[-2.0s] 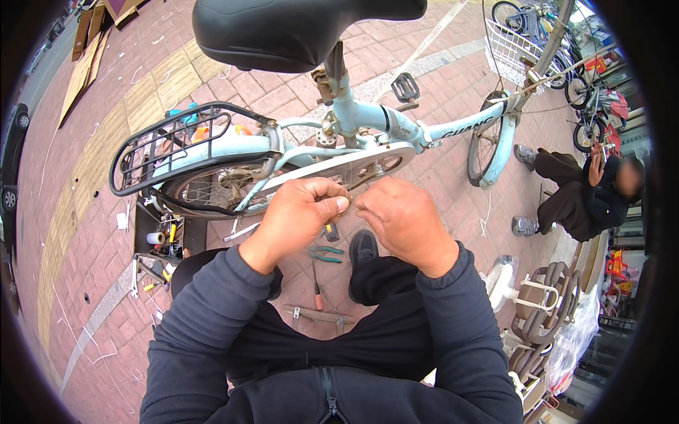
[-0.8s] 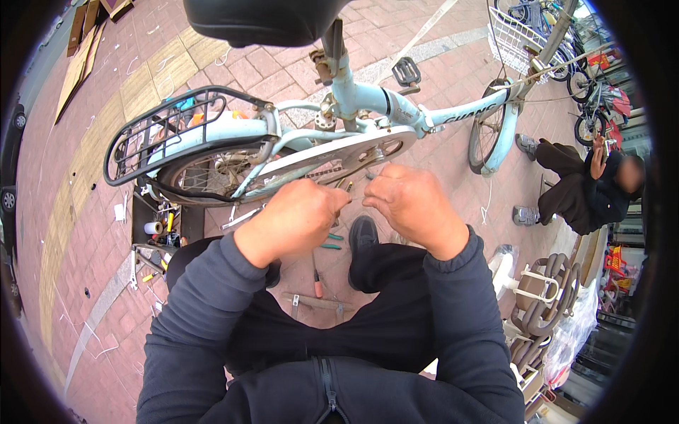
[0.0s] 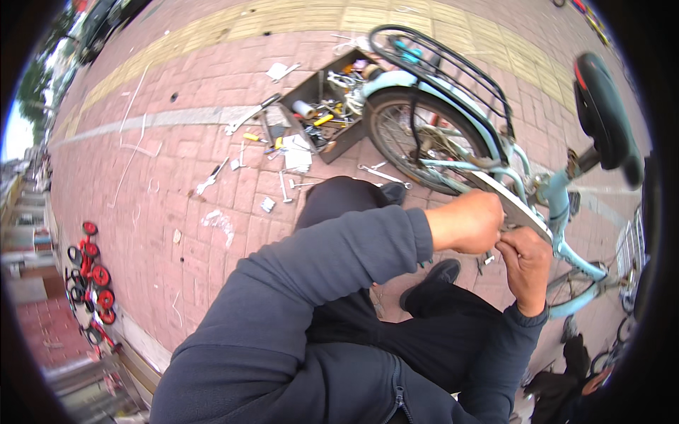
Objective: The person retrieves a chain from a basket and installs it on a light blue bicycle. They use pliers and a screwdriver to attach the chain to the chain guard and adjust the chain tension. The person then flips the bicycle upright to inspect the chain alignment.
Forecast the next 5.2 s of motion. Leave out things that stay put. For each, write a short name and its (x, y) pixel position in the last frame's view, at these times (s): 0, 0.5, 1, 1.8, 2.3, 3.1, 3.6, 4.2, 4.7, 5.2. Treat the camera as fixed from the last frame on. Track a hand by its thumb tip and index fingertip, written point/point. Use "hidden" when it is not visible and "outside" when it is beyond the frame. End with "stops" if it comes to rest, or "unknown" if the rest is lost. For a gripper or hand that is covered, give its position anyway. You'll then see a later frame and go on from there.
orange-handled scissors: hidden hidden hidden hidden hidden (374, 59) (378, 65) outside (494, 244) (494, 276)
left hand: (492, 238)/(487, 233) (377, 279)/(377, 271) (369, 287)/(377, 271) (349, 228)/(356, 222) (321, 36)/(336, 47) (395, 67)/(392, 71) (389, 76)/(385, 74) outside (466, 242)/(472, 237) (502, 273)/(506, 268)
right hand: (499, 244)/(503, 239) (395, 271)/(397, 269) (398, 281)/(398, 279) (541, 319)/(549, 311) (523, 317)/(519, 315) (520, 88)/(531, 98) (514, 76)/(529, 92) (475, 81)/(483, 69) (479, 241)/(478, 231) (494, 277)/(496, 259)

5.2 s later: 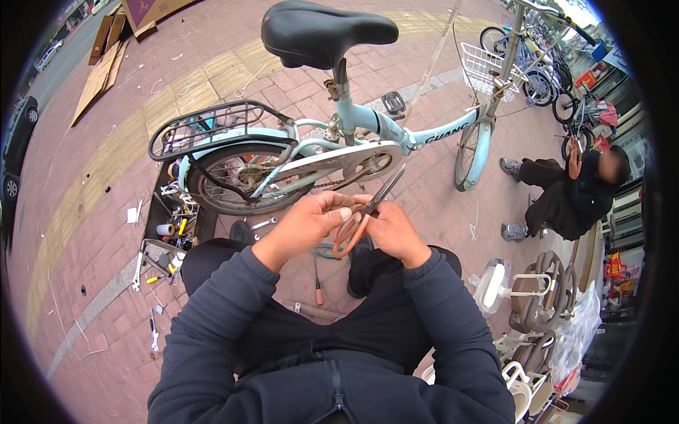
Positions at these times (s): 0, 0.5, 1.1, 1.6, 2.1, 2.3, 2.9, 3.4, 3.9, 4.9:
orange-handled scissors: (364, 215) (348, 206) (349, 231) (342, 253) (324, 278) stops
white chain guard: (339, 159) (339, 159) (339, 159) (339, 159) (339, 159) (339, 159) (339, 159) (352, 155) (323, 174) (322, 173)
thin metal wire: hidden hidden (319, 201) (320, 233) (318, 236) (324, 231) (336, 211) (385, 147) (383, 146) (379, 151)
left hand: (349, 210)/(355, 204) (327, 194)/(345, 187) (314, 195)/(321, 197) (316, 228)/(319, 236) (312, 232)/(318, 235) (313, 232)/(317, 235) (324, 219)/(322, 215) (352, 155)/(352, 141) (368, 156)/(367, 154) (366, 154)/(368, 150)
right hand: (359, 217)/(351, 204) (342, 213)/(335, 193) (342, 248)/(335, 215) (331, 263)/(324, 257) (325, 239)/(323, 220) (331, 233)/(326, 222) (354, 201)/(348, 207) (399, 136)/(397, 137) (393, 139)/(392, 143) (386, 147)/(386, 153)

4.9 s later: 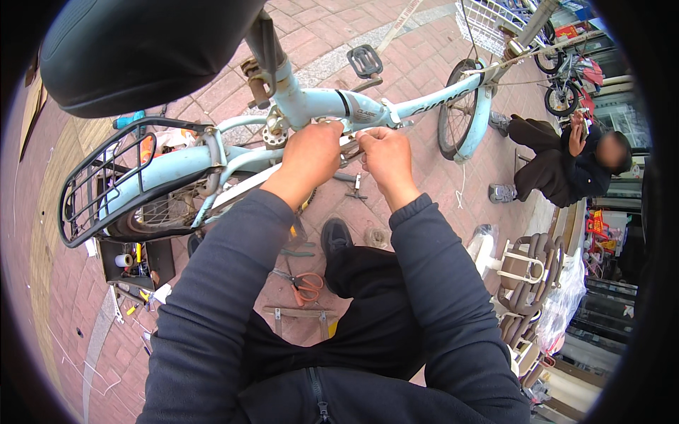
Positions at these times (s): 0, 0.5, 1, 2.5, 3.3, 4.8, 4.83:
left hand: (330, 145)/(333, 138) (331, 134)/(336, 130) (335, 140)/(334, 132) (335, 144)/(321, 135) (337, 150)/(347, 134) (343, 125)/(335, 128) (343, 126)/(335, 128)

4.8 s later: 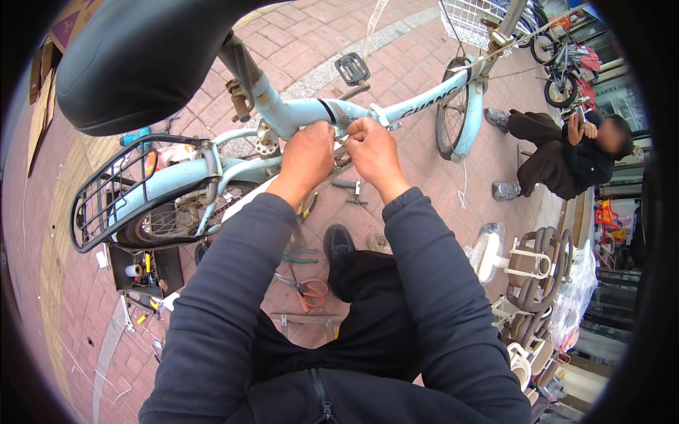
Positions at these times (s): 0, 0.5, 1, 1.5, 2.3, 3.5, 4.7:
white chain guard: (265, 188) (263, 188) (262, 188) (260, 189) (262, 188) (275, 182) (283, 179)
left hand: (332, 133)/(326, 136) (338, 141)/(337, 139) (338, 139)/(342, 130) (342, 136)/(338, 139) (339, 132)/(335, 136) (299, 317)/(290, 306) (301, 347)/(301, 325)
right hand: (351, 141)/(350, 132) (351, 141)/(350, 133) (348, 139)/(345, 124) (346, 145)/(346, 144) (346, 143)/(345, 146) (334, 155)/(341, 150) (326, 241)/(331, 240)

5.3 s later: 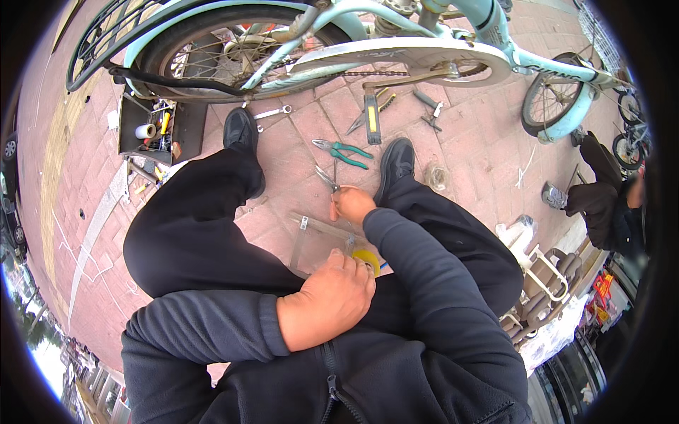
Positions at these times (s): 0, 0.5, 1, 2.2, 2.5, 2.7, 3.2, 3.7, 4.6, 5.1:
red-handled screwdriver: (334, 199) (334, 199) (334, 199) (322, 154) (340, 146) (350, 110) (346, 45) (345, 42) (340, 80) (337, 143)
white chain guard: (401, 50) (401, 50) (401, 50) (401, 50) (401, 50) (401, 50) (438, 54) (363, 58) (396, 59) (397, 64)
left hand: (357, 292)/(363, 268) (292, 184)/(288, 185) (298, 163)/(299, 163) (291, 111)/(291, 111) (288, 98)/(292, 96) (288, 93)/(293, 92) (301, 83)/(300, 77) (300, 79)/(299, 71) (297, 87)/(299, 88) (304, 91)/(310, 93)
right hand: (339, 203)/(342, 201) (301, 186)/(301, 184) (318, 172)/(324, 170) (325, 172)/(335, 174) (340, 156)/(354, 156) (350, 116)/(359, 103) (375, 53)/(362, 39) (381, 47)/(369, 39) (354, 93)/(359, 81) (345, 156)/(355, 146)

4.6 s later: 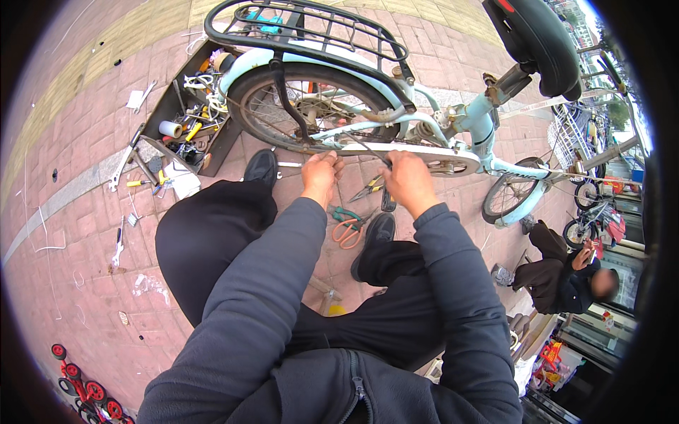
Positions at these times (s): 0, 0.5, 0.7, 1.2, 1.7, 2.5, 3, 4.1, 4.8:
red-handled screwdriver: (382, 158) (363, 203) (365, 203) (356, 208) (357, 208) (345, 198) stops
left hand: (334, 152)/(334, 153) (336, 156)/(340, 160) (337, 157)/(341, 160) (345, 160)/(345, 163) (331, 170)/(327, 162) (335, 150)/(336, 147) (336, 152)/(335, 148) (342, 153)/(351, 159) (350, 160)/(349, 167)
right hand: (383, 170)/(388, 162) (362, 215)/(369, 210) (364, 214)/(371, 208) (348, 217)/(354, 216) (347, 218)/(347, 216) (336, 206)/(337, 208) (334, 201)/(333, 203) (337, 192)/(332, 197) (345, 201)/(333, 209)

